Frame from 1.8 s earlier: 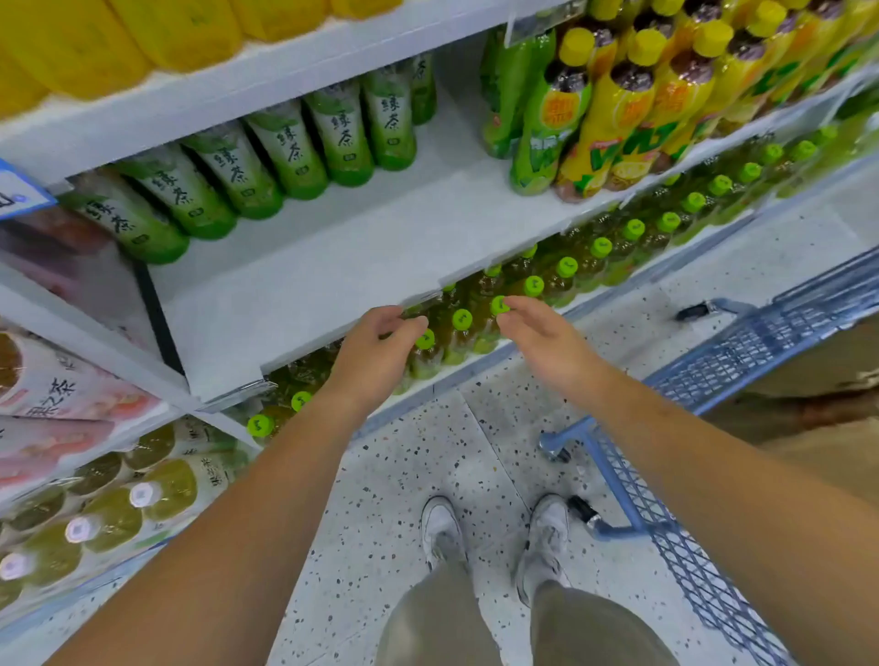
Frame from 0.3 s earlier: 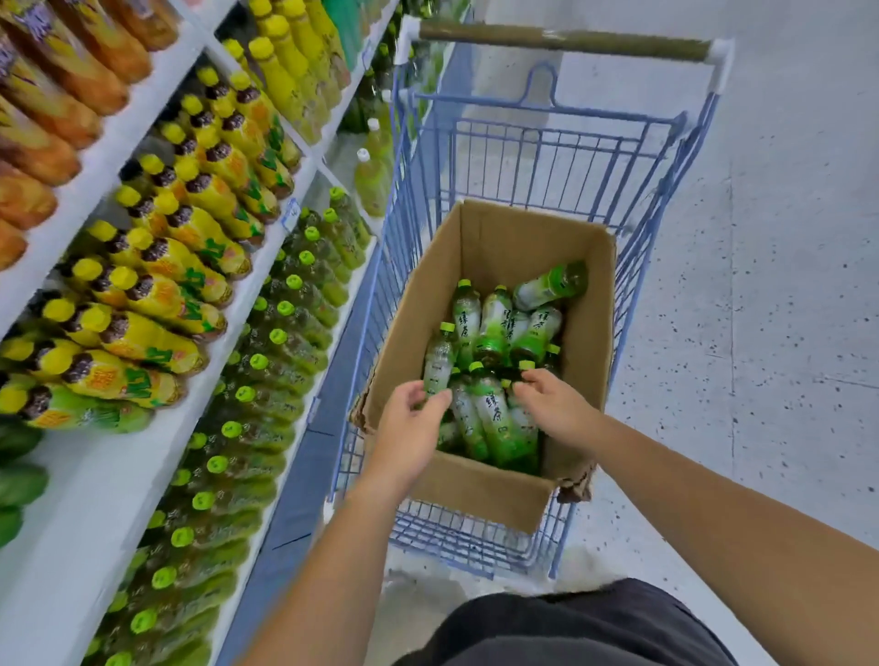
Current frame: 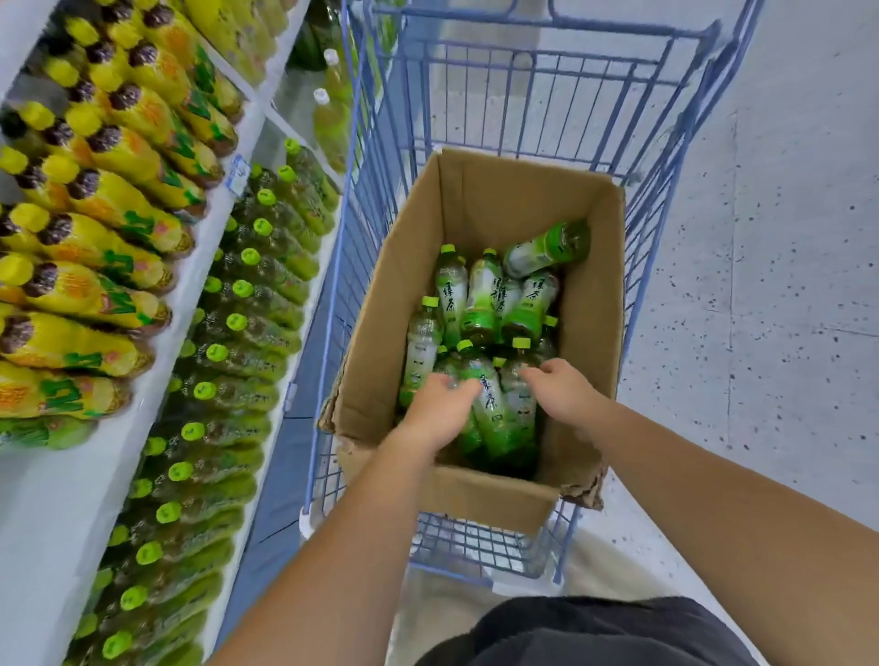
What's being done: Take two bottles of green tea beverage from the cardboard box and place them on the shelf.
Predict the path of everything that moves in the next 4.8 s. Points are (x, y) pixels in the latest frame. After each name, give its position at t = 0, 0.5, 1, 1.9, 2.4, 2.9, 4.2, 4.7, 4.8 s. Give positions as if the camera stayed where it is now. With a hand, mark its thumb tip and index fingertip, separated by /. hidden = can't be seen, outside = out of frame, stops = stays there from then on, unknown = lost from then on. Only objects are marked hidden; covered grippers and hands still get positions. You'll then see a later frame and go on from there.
green tea bottle: (489, 401) (486, 393) (443, 394) (453, 380) (441, 372) (388, 378) outside outside outside
green tea bottle: (519, 398) (521, 381) (516, 398) (503, 376) (507, 383) (496, 388) outside (8, 640) outside
left hand: (479, 378)/(457, 383) (508, 395)/(487, 401) (461, 399)/(439, 396) (473, 398)/(453, 387) (460, 397)/(450, 389) (407, 406)/(397, 380) outside outside outside
right hand: (531, 372)/(535, 395) (515, 395)/(529, 396) (485, 390)/(524, 383) (481, 388)/(502, 371) (488, 396)/(502, 388) (476, 396)/(499, 379) outside (34, 636)/(36, 600) (26, 603)/(27, 572)

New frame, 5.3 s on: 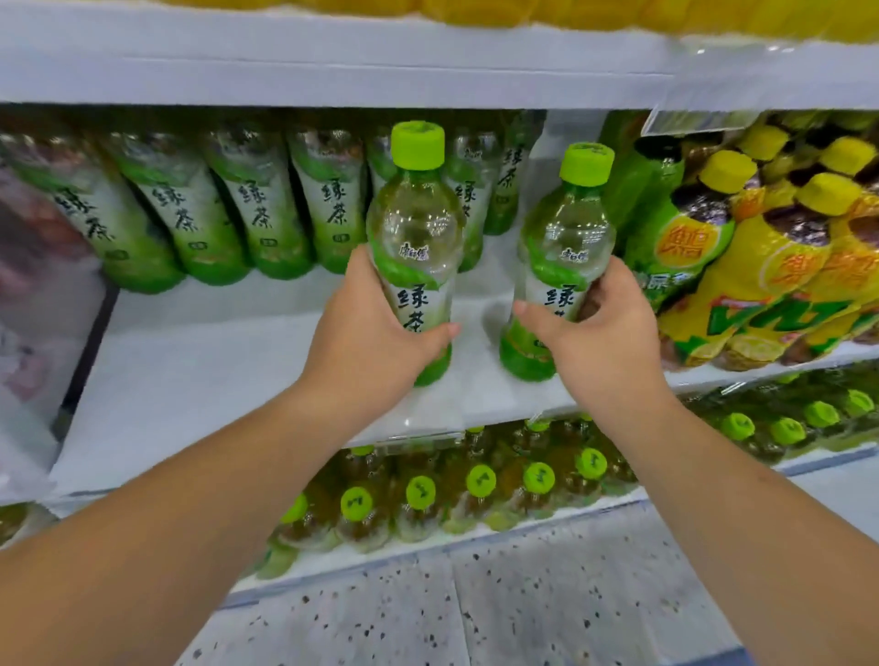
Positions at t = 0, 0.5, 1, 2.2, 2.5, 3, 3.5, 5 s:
green tea bottle: (413, 261) (414, 241) (412, 244) (425, 246) (233, 247) (144, 227) (138, 233) (137, 285)
green tea bottle: (560, 264) (565, 255) (547, 194) (514, 221) stops
left hand: (463, 319)/(406, 252) (440, 348)/(411, 300) (440, 337)/(404, 296) (406, 350)/(369, 309) (253, 353)/(205, 322) (156, 338)/(126, 336) (136, 334)/(106, 320) outside
right hand: (516, 298)/(557, 262) (511, 337)/(540, 310) (513, 267)/(540, 256) (377, 318)/(383, 275) (208, 329)/(206, 289) (98, 298)/(119, 272) (91, 295)/(122, 275) outside

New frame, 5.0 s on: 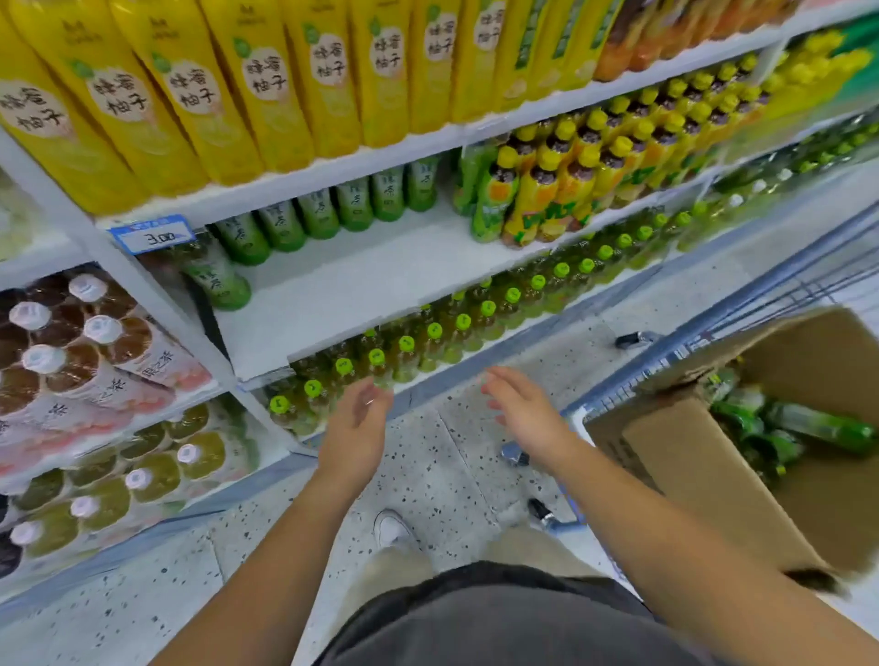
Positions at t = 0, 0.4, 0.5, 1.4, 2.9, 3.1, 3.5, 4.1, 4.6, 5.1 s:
green tea bottle: hidden hidden hidden (784, 383) (710, 419) (700, 434) (697, 434) (731, 420) (825, 397) (650, 381)
green tea bottle: hidden hidden hidden (859, 438) (763, 457) (756, 462) (758, 458) (778, 458) (872, 447) (769, 404)
left hand: (395, 387)/(388, 374) (614, 406)/(595, 387) (676, 417)/(656, 400) (809, 404)/(769, 402) (725, 422)/(704, 414) (709, 434)/(695, 434) (718, 459)/(678, 421) (755, 438)/(718, 407) (853, 423)/(813, 387) (686, 405)/(649, 364)
right hand: (491, 374)/(490, 370) (710, 426)/(690, 420) (759, 441)/(735, 435) (853, 475)/(824, 483) (741, 444)/(740, 457) (734, 450)/(731, 465) (739, 444)/(726, 456) (753, 456)/(747, 456) (850, 459)/(845, 445) (760, 423)/(760, 420)

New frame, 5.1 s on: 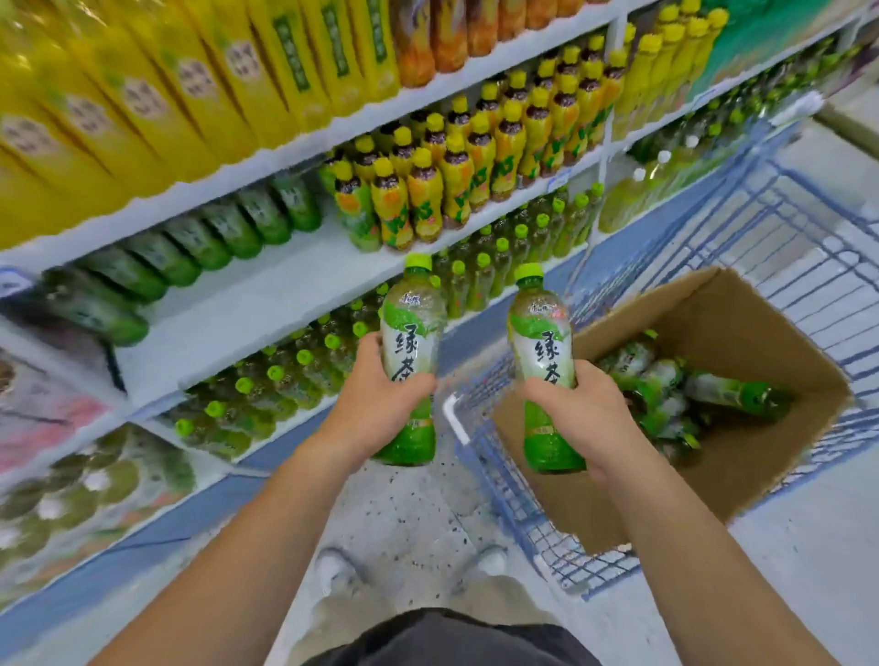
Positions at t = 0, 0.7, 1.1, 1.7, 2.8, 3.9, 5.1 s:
green tea bottle: (409, 360) (91, 390) (100, 362) (131, 310) (121, 280) (117, 278) (105, 296)
green tea bottle: (544, 368) (211, 360) (182, 342) (197, 279) (172, 257) (163, 258) (148, 277)
left hand: (435, 378)/(407, 344) (136, 390)/(120, 384) (142, 368)/(114, 360) (170, 319)/(128, 304) (168, 319)/(145, 329) (162, 314)/(162, 331) (166, 339)/(164, 341)
right hand: (521, 387)/(529, 384) (209, 389)/(228, 371) (181, 368)/(202, 350) (194, 321)/(204, 290) (194, 307)/(192, 279) (187, 305)/(184, 282) (190, 309)/(215, 308)

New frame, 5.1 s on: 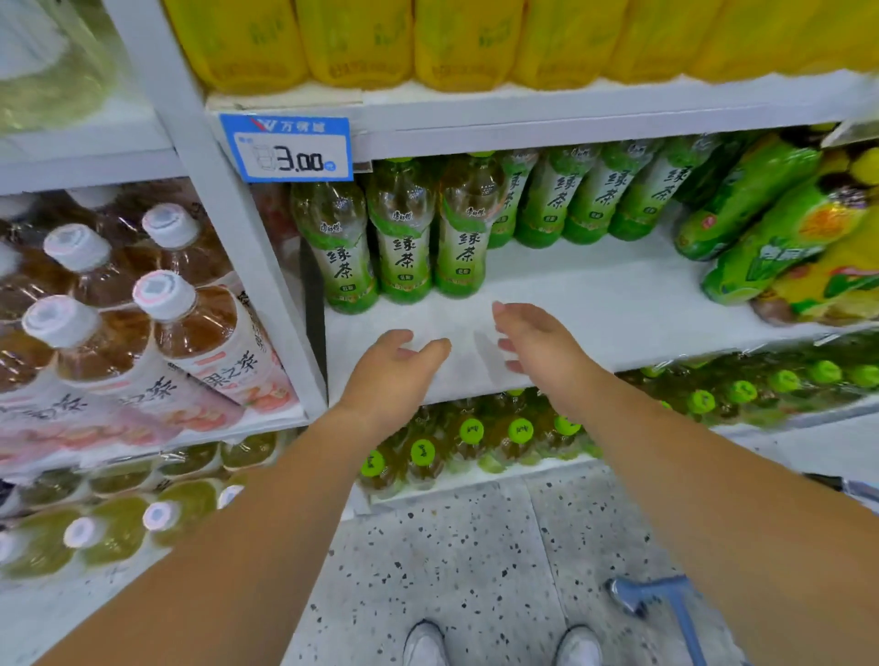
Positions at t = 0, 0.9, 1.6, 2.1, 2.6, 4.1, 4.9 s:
left hand: (443, 336)/(414, 329) outside unknown
right hand: (494, 302)/(498, 307) outside unknown

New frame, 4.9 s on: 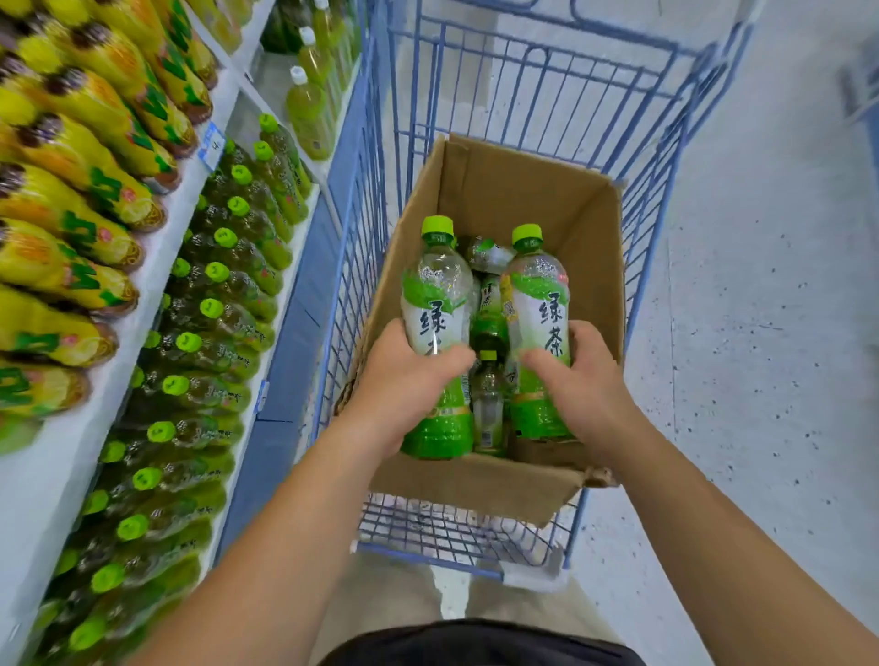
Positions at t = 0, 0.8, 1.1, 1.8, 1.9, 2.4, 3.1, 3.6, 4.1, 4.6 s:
green tea bottle: (438, 336) outside outside outside outside outside outside outside outside outside
green tea bottle: (537, 334) (425, 549) outside outside outside outside outside outside outside outside
left hand: (470, 355)/(455, 331) outside outside outside outside outside outside outside outside outside
right hand: (525, 349)/(543, 332) (420, 614)/(408, 526) outside outside outside outside outside outside outside outside

